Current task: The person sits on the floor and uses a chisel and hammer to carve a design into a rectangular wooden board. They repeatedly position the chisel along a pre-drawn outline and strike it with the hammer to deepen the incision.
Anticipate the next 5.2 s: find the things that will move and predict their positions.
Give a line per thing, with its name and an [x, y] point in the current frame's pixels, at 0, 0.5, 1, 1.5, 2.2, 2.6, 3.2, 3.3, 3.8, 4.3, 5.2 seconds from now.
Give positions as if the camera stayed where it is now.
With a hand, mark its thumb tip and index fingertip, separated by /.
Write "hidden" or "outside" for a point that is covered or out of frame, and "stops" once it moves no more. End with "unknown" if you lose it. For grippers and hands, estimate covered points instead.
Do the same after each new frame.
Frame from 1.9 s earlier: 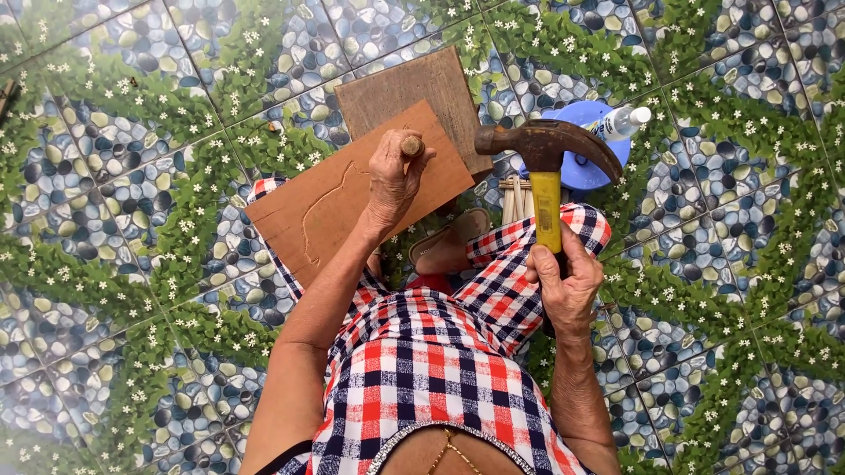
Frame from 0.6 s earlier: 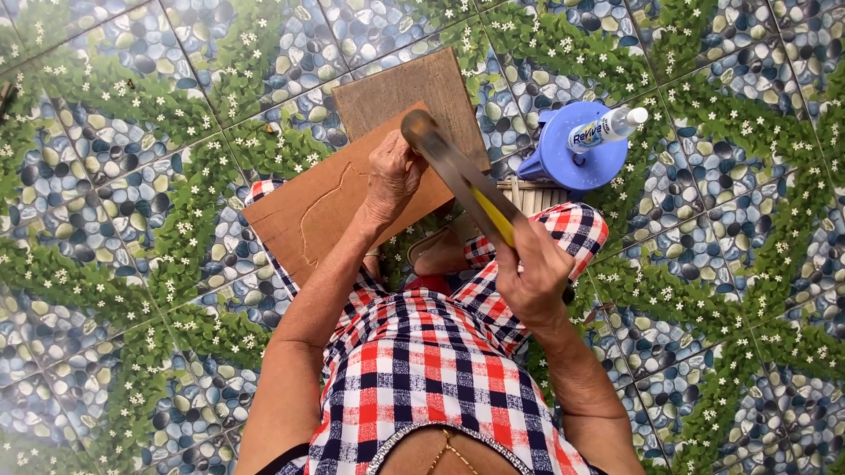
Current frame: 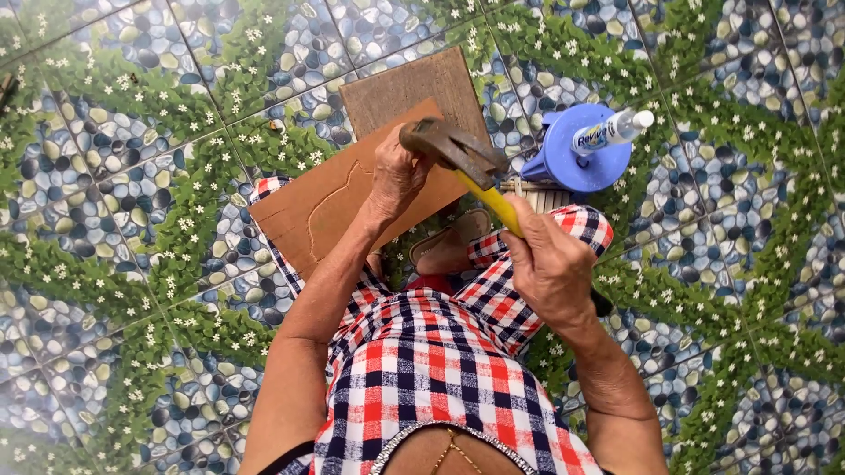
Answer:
claw hammer with yellow and black handle: [495, 201] [504, 184] [499, 191] [572, 214] [582, 246] [577, 241] [580, 242] [580, 242] [581, 242] [582, 241] [565, 216]
wooden-handled chisel: [415, 152] [421, 142] [426, 140] [404, 146] [425, 158] [401, 149] [428, 144] [428, 144] [431, 140] [439, 138] [445, 136]
left hand: [440, 141]/[434, 146] [450, 133]/[431, 138] [448, 137]/[435, 136] [435, 143]/[423, 150] [446, 158]/[441, 145] [425, 150]/[416, 155] [446, 152]/[439, 134] [446, 152]/[439, 134] [447, 150]/[440, 133] [449, 149]/[445, 134] [453, 147]/[445, 139]
right hand: [505, 226]/[511, 196] [515, 219]/[521, 186] [508, 216]/[515, 185] [572, 247]/[557, 228] [565, 270]/[569, 261] [560, 266]/[564, 258] [562, 265]/[566, 256] [562, 266]/[567, 257] [563, 265]/[568, 256] [566, 265]/[570, 256] [557, 241]/[569, 223]

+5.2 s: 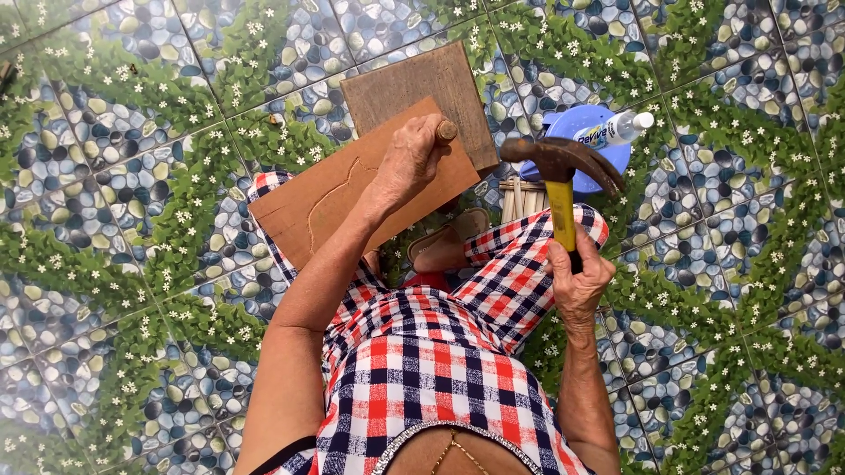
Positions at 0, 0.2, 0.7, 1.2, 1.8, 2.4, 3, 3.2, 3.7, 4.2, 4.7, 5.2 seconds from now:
claw hammer with yellow and black handle: [562, 215] [563, 202] [553, 191] [562, 181] [567, 179] [568, 185] [565, 184] [571, 189] [533, 198] [542, 200] stops
wooden-handled chisel: [444, 133] [444, 132] [445, 135] [439, 122] [455, 121] [456, 124] [450, 124] [406, 118] [396, 137] [421, 134] [427, 133] [428, 133]
left hand: [452, 145]/[444, 136] [453, 146]/[443, 135] [457, 147]/[445, 141] [449, 135]/[435, 135] [463, 136]/[451, 129] [466, 141]/[452, 127] [459, 140]/[447, 121] [425, 120]/[416, 111] [421, 142]/[408, 141] [443, 140]/[425, 130] stops
right hand: [555, 239]/[567, 221] [554, 229]/[576, 204] [550, 226]/[570, 194] [558, 213]/[579, 175] [562, 217]/[579, 185] [567, 221]/[581, 193] [563, 221]/[579, 194] [563, 219]/[579, 196] [525, 228]/[532, 215] [531, 231]/[540, 216] stops

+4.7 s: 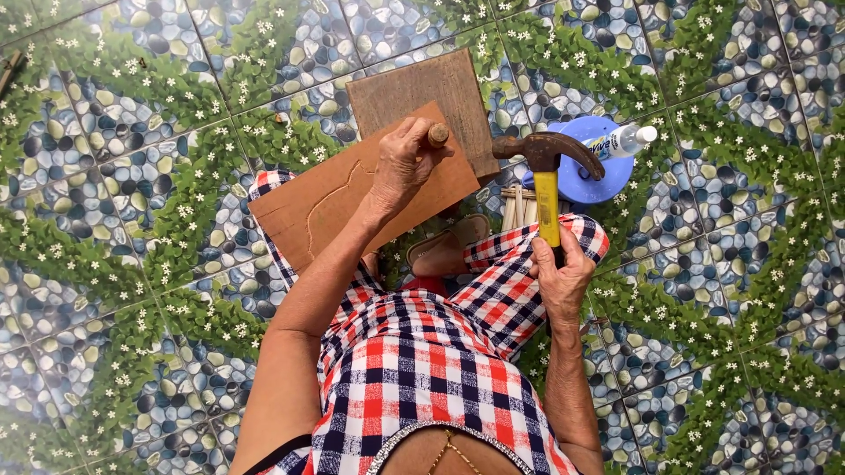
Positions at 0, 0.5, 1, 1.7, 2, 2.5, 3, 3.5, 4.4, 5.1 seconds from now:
claw hammer with yellow and black handle: [547, 207] [546, 206] [515, 202] [513, 193] [505, 177] [553, 202] [547, 212] [562, 213] [528, 213] [479, 172]
wooden-handled chisel: [436, 137] [437, 137] [439, 134] [441, 133] [442, 132] [412, 153] [395, 179] [400, 160] [381, 154] [226, 237]
reddish-brown carved wooden board: [364, 191] [364, 191] [364, 191] [364, 191] [364, 191] [364, 191] [364, 191] [364, 191] [364, 191] [348, 201]
left hand: [456, 145]/[439, 136] [456, 145]/[440, 137] [460, 138]/[443, 137] [456, 134]/[447, 130] [455, 137]/[444, 138] [436, 150]/[423, 152] [408, 179]/[401, 171] [417, 159]/[409, 148] [396, 150]/[385, 138] [196, 236]/[215, 235]
right hand: [537, 238]/[546, 222] [537, 235]/[546, 219] [519, 221]/[532, 194] [517, 218]/[530, 193] [512, 202]/[520, 186] [548, 234]/[556, 217] [539, 241]/[549, 226] [551, 240]/[561, 227] [517, 242]/[527, 226] [463, 197]/[465, 182]

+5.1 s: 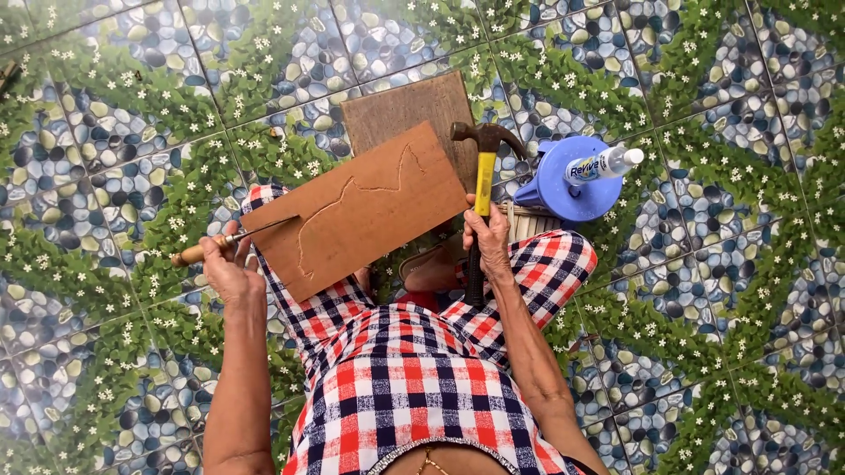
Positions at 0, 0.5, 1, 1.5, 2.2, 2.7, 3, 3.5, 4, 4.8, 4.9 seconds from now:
claw hammer with yellow and black handle: [483, 187] [490, 190] [491, 203] [526, 228] [570, 259] stops
wooden-handled chisel: [230, 240] [235, 214] [238, 172] [370, 186] [391, 195] [379, 190] stops
reddish-brown carved wooden board: [355, 210] [362, 205] [363, 192] stops
left hand: [200, 238]/[218, 238] [202, 213]/[217, 214] [205, 160]/[216, 163] [374, 190]/[363, 179] [394, 197]/[388, 186] [379, 194]/[367, 182] stops
right hand: [467, 211]/[469, 197] [470, 213]/[476, 197] [470, 224]/[475, 209] [518, 252]/[515, 240] [552, 279]/[551, 274] stops

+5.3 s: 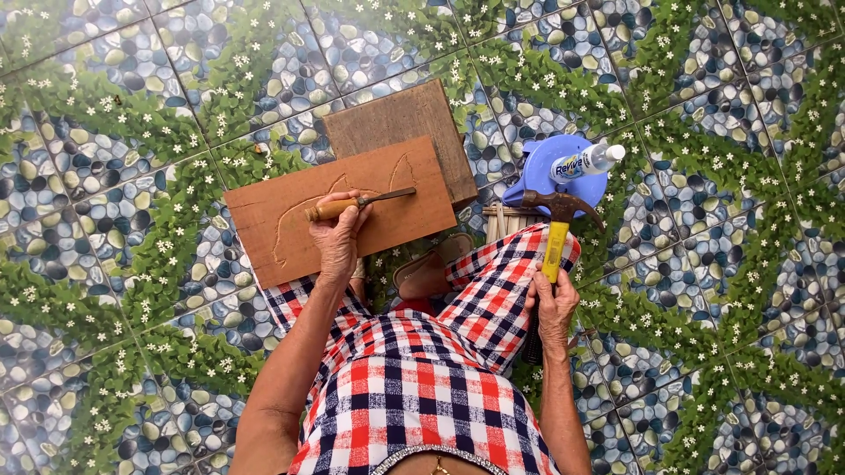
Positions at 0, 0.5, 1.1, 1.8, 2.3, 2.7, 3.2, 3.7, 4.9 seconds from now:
claw hammer with yellow and black handle: [554, 251] [555, 251] [558, 248] [553, 248] [543, 244] stops
wooden-handled chisel: [359, 201] [378, 199] [409, 161] [385, 145] [387, 162] [427, 162] [454, 169] [409, 152] [441, 158]
left hand: [356, 206]/[344, 196] [387, 198]/[379, 195] [424, 165]/[415, 157] [398, 143]/[389, 136] [403, 164]/[392, 156] [443, 170]/[435, 159] [460, 182]/[451, 172] [427, 158]/[415, 153] [450, 169]/[441, 162]

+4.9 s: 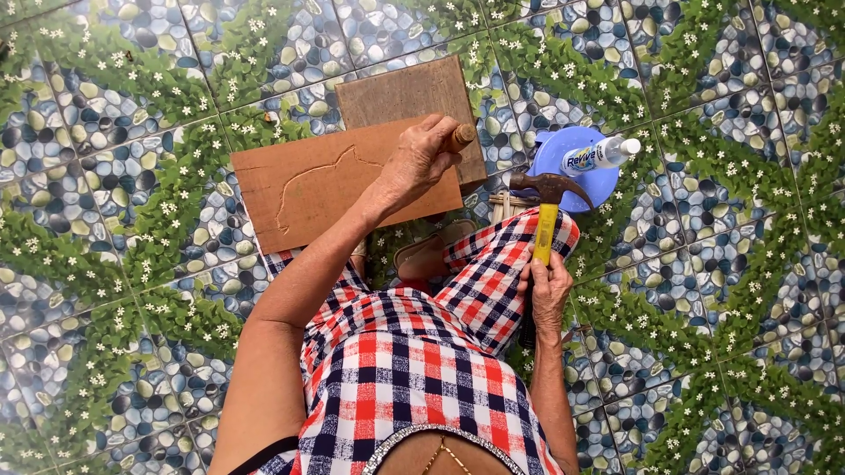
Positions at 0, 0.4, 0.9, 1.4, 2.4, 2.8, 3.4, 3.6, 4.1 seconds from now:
claw hammer with yellow and black handle: [545, 234] [545, 233] [545, 234] [545, 235] [546, 234] [546, 233] [543, 233] [540, 232] [545, 213]
right hand: [534, 257]/[530, 251] [535, 257]/[530, 250] [535, 256]/[531, 250] [535, 257]/[531, 251] [536, 258]/[531, 251] [536, 258]/[531, 251] [534, 258]/[530, 252] [532, 259]/[529, 250] [534, 242]/[543, 225]

